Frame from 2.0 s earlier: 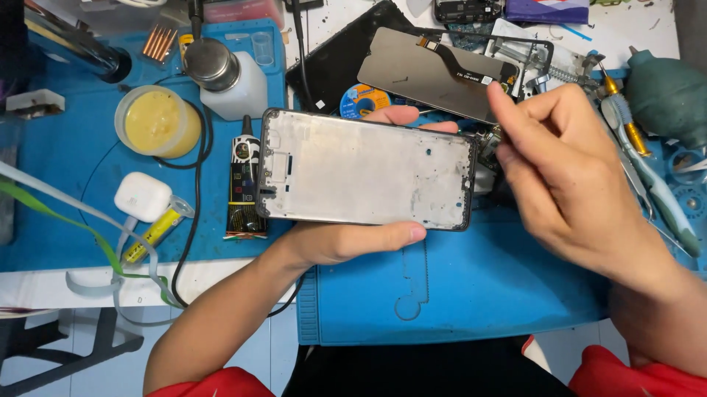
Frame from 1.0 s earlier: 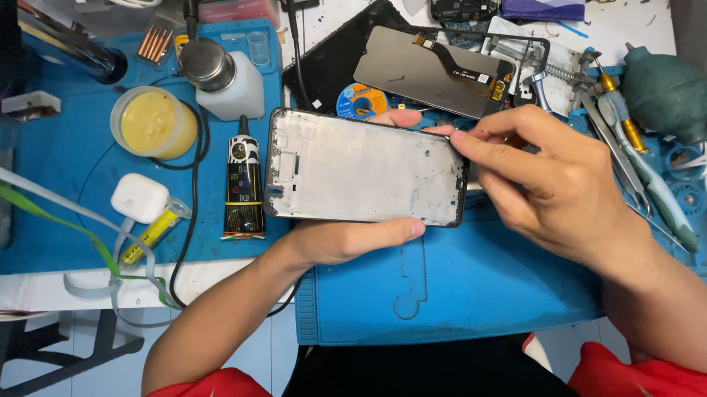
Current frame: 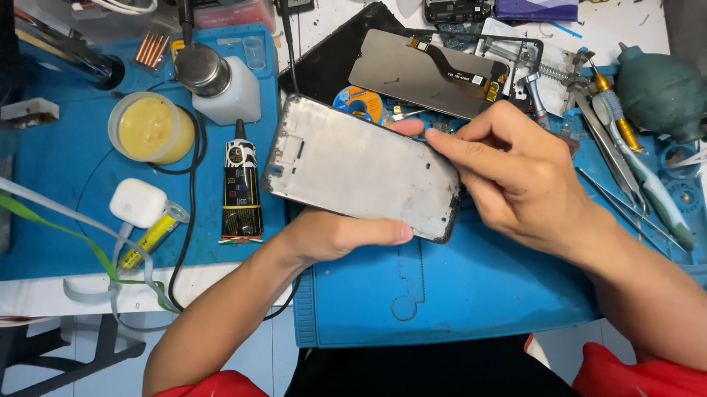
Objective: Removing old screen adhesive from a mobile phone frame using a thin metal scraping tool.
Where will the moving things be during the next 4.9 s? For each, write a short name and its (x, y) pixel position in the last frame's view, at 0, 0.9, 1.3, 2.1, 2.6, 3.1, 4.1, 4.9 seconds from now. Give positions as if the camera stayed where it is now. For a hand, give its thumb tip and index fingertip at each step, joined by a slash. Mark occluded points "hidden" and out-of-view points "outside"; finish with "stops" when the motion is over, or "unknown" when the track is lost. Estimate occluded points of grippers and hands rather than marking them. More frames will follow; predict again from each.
black and silver phone frame: (362, 169) (351, 158) (350, 160) (350, 163) (343, 155) (352, 175) (355, 179) (357, 178)
thin metal scraping tool: hidden hidden hidden hidden (467, 143) (416, 207) (403, 203) (404, 203)
left hand: (407, 229)/(418, 174) (398, 216)/(407, 175) (397, 213)/(408, 172) (397, 208)/(390, 132) (389, 211)/(394, 138) (364, 179)/(349, 200) (365, 182)/(375, 170) (367, 181)/(371, 156)
right hand: (469, 149)/(434, 133) (465, 149)/(441, 134) (465, 148)/(438, 132) (454, 150)/(433, 139) (476, 146)/(455, 129) (405, 218)/(388, 200) (396, 208)/(376, 198) (393, 209)/(378, 199)

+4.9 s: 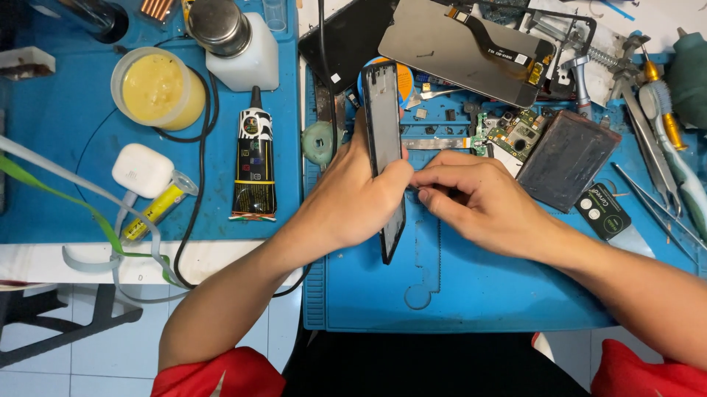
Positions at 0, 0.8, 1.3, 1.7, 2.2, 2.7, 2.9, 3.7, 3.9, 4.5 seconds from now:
thin metal scraping tool: (431, 189) (394, 193) (371, 196) hidden hidden hidden hidden hidden hidden hidden
right hand: (420, 194)/(402, 183) (421, 196)/(402, 190) (422, 197)/(400, 188) (423, 201)/(412, 203) (419, 192)/(409, 194) (419, 191)/(407, 190) (417, 190)/(409, 193) (416, 191)/(406, 192) (415, 196)/(417, 203) (416, 206)/(420, 213)

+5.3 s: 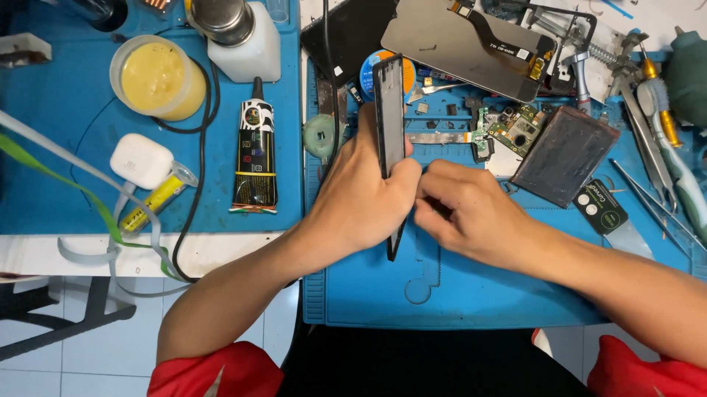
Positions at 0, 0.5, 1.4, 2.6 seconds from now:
black and silver phone frame: (391, 156) (390, 154) (370, 138) (375, 142)
left hand: (400, 159)/(402, 136) (400, 160)/(404, 133) (399, 159)/(411, 103) (397, 160)/(423, 132)
right hand: (415, 200)/(424, 209) (416, 207)/(411, 207) (433, 169)/(431, 172) (432, 187)/(440, 175)

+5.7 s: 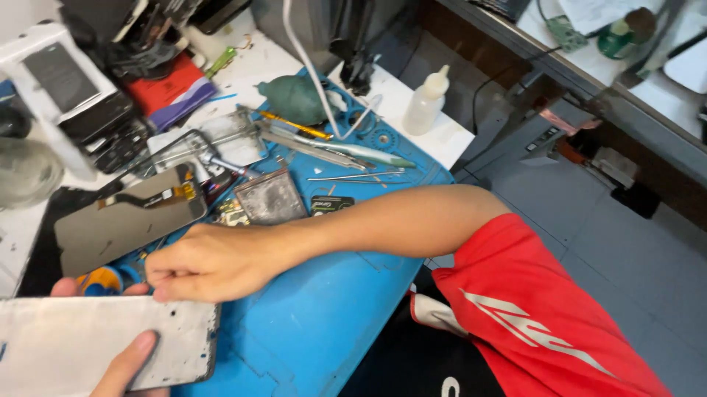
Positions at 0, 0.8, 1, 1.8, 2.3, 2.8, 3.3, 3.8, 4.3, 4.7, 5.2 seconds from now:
black and silver phone frame: hidden (52, 377) (53, 386) outside outside outside outside outside outside outside outside
thin metal scraping tool: hidden (223, 294) (224, 283) (177, 288) (145, 291) (135, 338) (120, 382) (138, 379) (140, 381) (139, 393) outside
right hand: (156, 295)/(177, 290) (162, 281)/(141, 289) (189, 284)/(159, 289) (114, 299)/(162, 303) (134, 296)/(92, 287) (131, 351)/(104, 361) outside outside outside outside outside

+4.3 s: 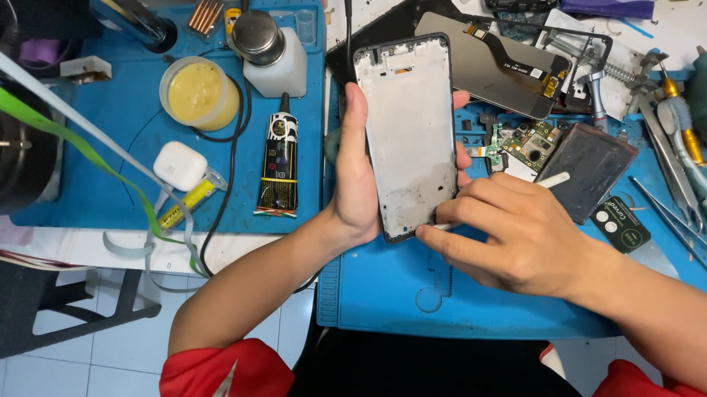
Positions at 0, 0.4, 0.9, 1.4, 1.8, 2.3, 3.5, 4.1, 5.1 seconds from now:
black and silver phone frame: (409, 137) (413, 139) (390, 136) (401, 139) (461, 203) (461, 222) (467, 233) (461, 208) (462, 220)
thin metal scraping tool: (497, 203) (485, 209) (477, 219) (526, 174) (571, 132) (552, 152) (535, 164) (450, 184) (444, 190)
left hand: (345, 89)/(469, 99) (353, 96)/(470, 108) (325, 106)/(438, 104) (337, 101)/(449, 106) (424, 130)/(518, 208) (441, 150)/(513, 238) (421, 131)/(521, 203) (416, 120)/(508, 149) (430, 128)/(506, 176)
right hand: (435, 243)/(423, 230) (423, 244)/(413, 232) (417, 238)/(404, 231) (418, 236)/(437, 223) (526, 135)/(537, 102) (521, 143)/(514, 140) (505, 166)/(487, 157) (452, 197)/(446, 162) (444, 196)/(437, 169)

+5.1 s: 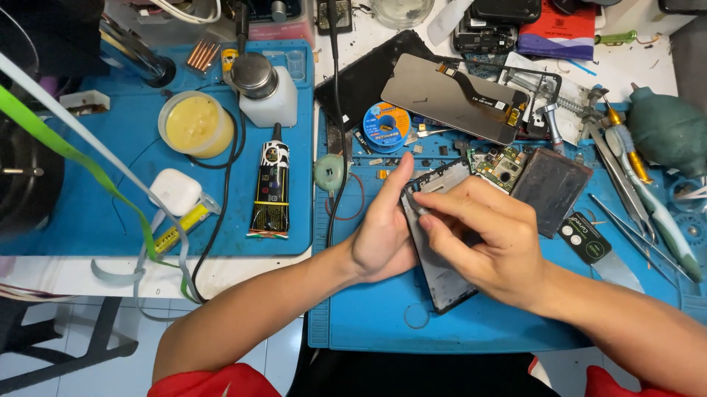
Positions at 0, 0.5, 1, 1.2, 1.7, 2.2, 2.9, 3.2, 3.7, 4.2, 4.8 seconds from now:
black and silver phone frame: (444, 239) (445, 239) (445, 237) (447, 239) (444, 237) (447, 237) (420, 262) (413, 267) (415, 267) (410, 271) (411, 273)
thin metal scraping tool: (426, 213) (424, 213) (424, 210) (422, 213) (424, 208) (427, 208) (467, 183) (487, 215) (449, 204) (460, 202) (474, 200)
left hand: (412, 157)/(480, 199) (414, 158)/(482, 197) (413, 158)/(479, 195) (412, 159)/(482, 195) (409, 157)/(481, 189) (410, 157)/(482, 197) (377, 148)/(475, 225) (395, 154)/(470, 250) (399, 159)/(465, 251) (401, 162)/(465, 260) (401, 157)/(467, 252)
right hand: (426, 218)/(419, 194) (426, 218)/(418, 194) (426, 214)/(420, 190) (424, 219)/(418, 192) (426, 212)/(421, 189) (427, 210)/(421, 191) (470, 192)/(459, 169) (456, 206)/(441, 189) (459, 207)/(435, 186) (453, 207)/(427, 188) (447, 202)/(444, 177)

